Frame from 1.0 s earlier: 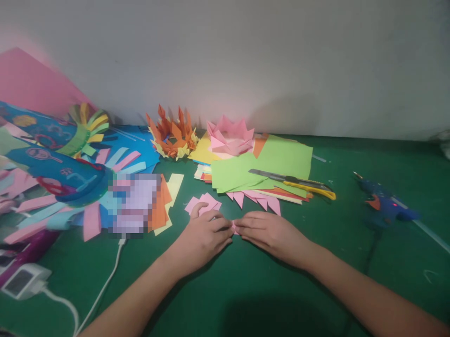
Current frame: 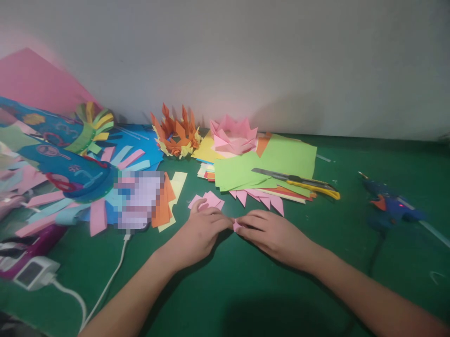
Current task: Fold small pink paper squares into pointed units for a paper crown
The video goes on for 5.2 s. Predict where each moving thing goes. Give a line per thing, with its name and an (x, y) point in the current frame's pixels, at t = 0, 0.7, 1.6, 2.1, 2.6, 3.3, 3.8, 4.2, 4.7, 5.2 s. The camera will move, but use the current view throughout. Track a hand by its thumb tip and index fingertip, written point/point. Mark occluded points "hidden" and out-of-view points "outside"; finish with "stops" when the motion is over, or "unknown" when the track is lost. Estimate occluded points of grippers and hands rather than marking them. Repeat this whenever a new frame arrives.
left hand: (231, 229)/(248, 233) (237, 230)/(253, 232) (237, 232)/(253, 234) (236, 236)/(254, 235) (236, 235)/(250, 238) (243, 238)/(256, 237) stops
right hand: (261, 239)/(248, 233) (260, 241)/(253, 238) (259, 243)/(251, 238) (265, 232)/(256, 232) (257, 225)/(252, 227) (259, 226)/(260, 230) (259, 227)/(257, 231) (260, 229)/(257, 232) (262, 232)/(257, 233) (264, 230)/(260, 232)

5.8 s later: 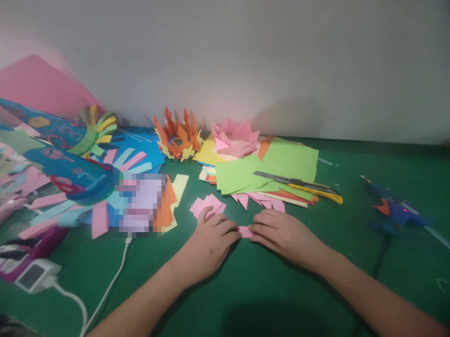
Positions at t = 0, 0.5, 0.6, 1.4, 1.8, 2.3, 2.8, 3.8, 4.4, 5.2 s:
left hand: (246, 242)/(259, 242) (249, 242)/(260, 238) (247, 239)/(257, 236) (253, 240)/(258, 243) (257, 235)/(257, 239) (256, 236)/(254, 237) (252, 234)/(253, 235) (254, 233)/(252, 233) (252, 231)/(252, 232) (256, 233)/(250, 238)
right hand: (266, 239)/(265, 237) (262, 241)/(258, 235) (261, 240)/(257, 235) (262, 234)/(259, 238) (258, 230)/(260, 235) (259, 229)/(261, 233) (261, 229)/(261, 231) (256, 230)/(255, 231) (255, 229)/(256, 236) (255, 233)/(258, 239)

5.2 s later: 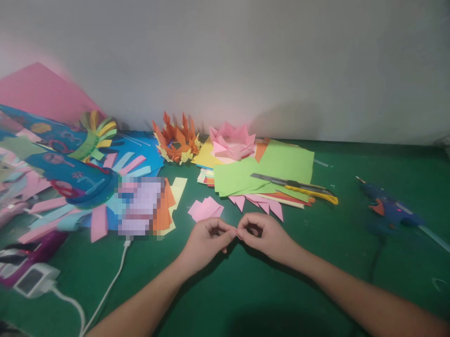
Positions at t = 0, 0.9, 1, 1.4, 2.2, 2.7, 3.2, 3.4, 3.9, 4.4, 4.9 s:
right hand: (252, 234)/(256, 240) (253, 236)/(259, 243) (253, 233)/(258, 241) (250, 232)/(256, 241) (251, 233)/(255, 244) (251, 231)/(255, 237) (255, 232)/(256, 238) (254, 234)/(254, 242) (257, 238)/(250, 239) (263, 239)/(250, 238) (262, 242)/(247, 237)

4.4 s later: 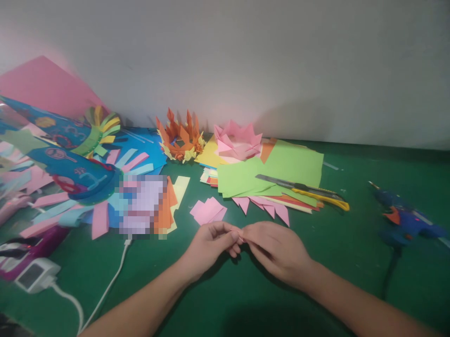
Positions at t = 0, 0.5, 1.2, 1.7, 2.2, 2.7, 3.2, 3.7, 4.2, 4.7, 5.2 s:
left hand: (257, 235)/(256, 243) (256, 232)/(255, 243) (251, 238)/(251, 243) (253, 232)/(251, 242) (249, 229)/(244, 239) (252, 234)/(250, 244) (252, 233)/(248, 238) (246, 235)/(245, 239) (254, 237)/(247, 242) (260, 240)/(254, 244) (258, 244)/(251, 247)
right hand: (267, 244)/(253, 242) (266, 247)/(250, 241) (260, 238)/(258, 244) (255, 235)/(258, 245) (256, 237)/(256, 244) (255, 239)/(259, 246) (257, 235)/(264, 245) (255, 238)/(261, 247) (255, 240)/(261, 248) (257, 242)/(262, 246) (256, 247)/(259, 247)

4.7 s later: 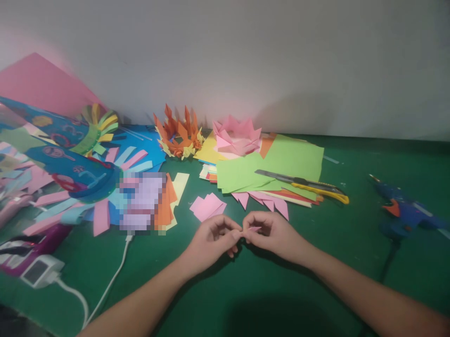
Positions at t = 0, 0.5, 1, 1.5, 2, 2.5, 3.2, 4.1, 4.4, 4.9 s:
pink folded paper unit: (246, 231) (242, 236) (237, 232) (238, 230) (242, 226) (242, 228) (245, 226) stops
left hand: (259, 234)/(253, 238) (257, 238)/(251, 241) (250, 239)/(244, 240) (256, 232)/(246, 238) (261, 235)/(251, 240) (251, 236)/(248, 241) (252, 237)/(249, 242) (255, 235)/(250, 243) (254, 236)/(252, 238) (254, 235)/(250, 239)
right hand: (256, 236)/(262, 240) (255, 241)/(258, 241) (258, 238)/(253, 244) (259, 234)/(254, 238) (260, 232)/(259, 236) (258, 230)/(261, 228) (257, 231)/(268, 224) (256, 228)/(263, 217) (258, 225)/(269, 219) (260, 231)/(268, 216)

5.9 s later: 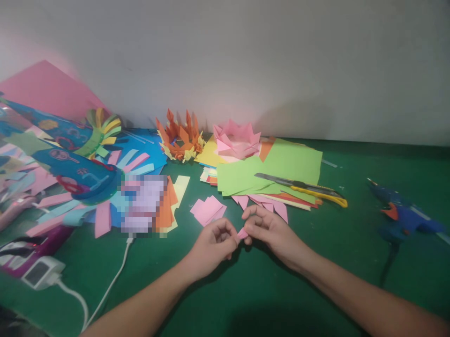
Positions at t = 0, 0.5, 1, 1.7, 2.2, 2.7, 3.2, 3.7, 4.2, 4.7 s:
pink folded paper unit: (243, 234) (246, 231) (244, 236) (298, 210) (290, 211) stops
pink paper square: (208, 211) (208, 211) (208, 211) (208, 211) (219, 211) (218, 212) (238, 238) (242, 239) (245, 240) (243, 243)
left hand: (259, 241)/(248, 244) (253, 236)/(248, 242) (250, 238)/(253, 242) (228, 218)/(232, 212) (233, 220)/(238, 211) (231, 214)/(239, 212) (251, 230)/(249, 225) (256, 238)/(255, 229) (262, 249)/(259, 236) (258, 244)/(248, 242)
right hand: (258, 228)/(259, 223) (257, 247)/(254, 232) (262, 236)/(256, 241) (323, 218)/(316, 214) (315, 229)/(304, 219) (254, 242)/(246, 221) (262, 240)/(256, 246) (257, 245)/(260, 249) (259, 238)/(262, 225) (259, 231)/(262, 234)

